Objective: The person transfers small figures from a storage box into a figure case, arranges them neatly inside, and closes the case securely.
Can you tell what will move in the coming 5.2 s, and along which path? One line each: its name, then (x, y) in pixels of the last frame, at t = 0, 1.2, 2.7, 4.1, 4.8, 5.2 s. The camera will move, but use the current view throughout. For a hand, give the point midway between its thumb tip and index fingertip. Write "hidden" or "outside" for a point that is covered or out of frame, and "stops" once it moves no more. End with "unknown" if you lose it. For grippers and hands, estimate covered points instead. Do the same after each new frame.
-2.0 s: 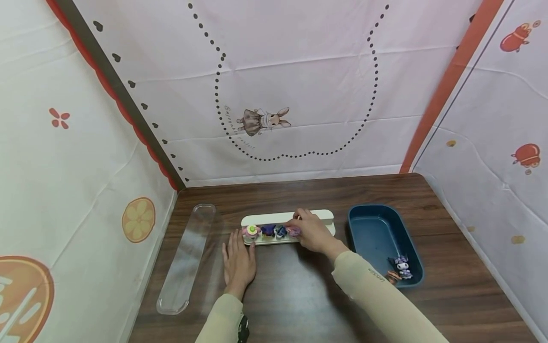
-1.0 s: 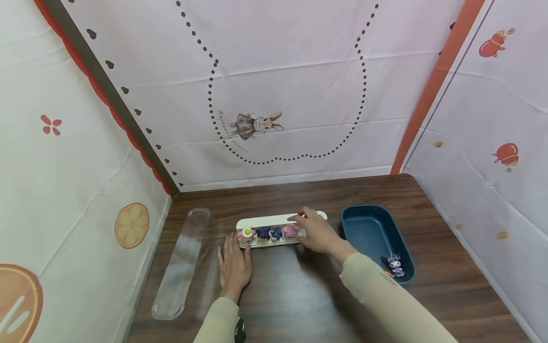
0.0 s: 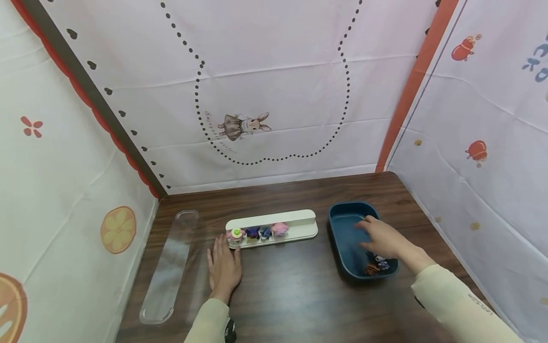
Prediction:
purple and white pointy-eared figurine: (382, 262) (376, 257) (317, 225) (294, 228) stops
right hand: (353, 238) (374, 260) (312, 227) (289, 229) (291, 226) (299, 224)

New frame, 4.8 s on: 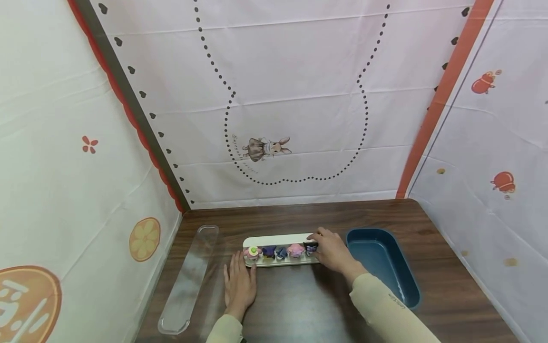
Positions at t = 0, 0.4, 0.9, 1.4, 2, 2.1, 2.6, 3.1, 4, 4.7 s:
small orange-brown figurine: (390, 301) (390, 301) (390, 301) (390, 301) (385, 294) (385, 295) (388, 288) (388, 276) (360, 255) (329, 250)
right hand: (307, 248) (316, 246) (343, 252) (377, 288) (381, 303) (382, 304) (382, 294) (378, 282) (354, 257) (325, 249)

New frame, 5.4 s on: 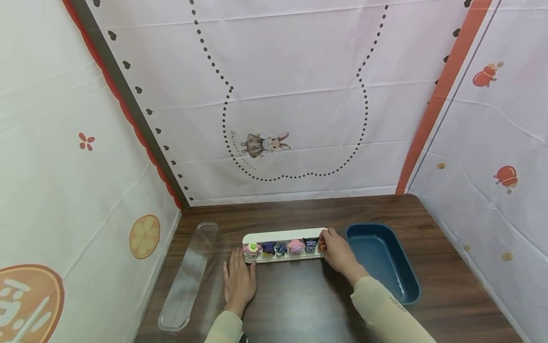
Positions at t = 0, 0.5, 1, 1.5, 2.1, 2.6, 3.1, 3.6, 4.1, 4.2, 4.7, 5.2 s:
clear plastic case lid: (188, 275) (188, 275) (188, 275) (188, 275) (188, 275) (188, 275) (190, 275) (186, 269) (212, 251) (221, 248) (262, 226) (283, 223)
right hand: (320, 247) (320, 245) (322, 242) (311, 238) (263, 232) (221, 227) (211, 237) (213, 229) (249, 206) (259, 205) (307, 209) (327, 218)

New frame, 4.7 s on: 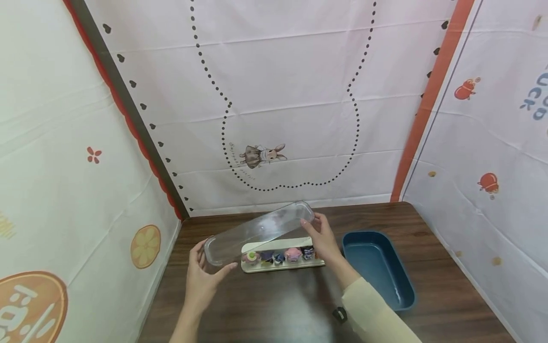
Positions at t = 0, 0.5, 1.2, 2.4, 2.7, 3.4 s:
clear plastic case lid: (259, 234) (280, 231) (284, 233) (285, 242) stops
left hand: (217, 253) (235, 235) (237, 230) (240, 236) (240, 237) (239, 241)
right hand: (303, 217) (323, 226) (324, 232) (324, 239) (324, 239) (324, 245)

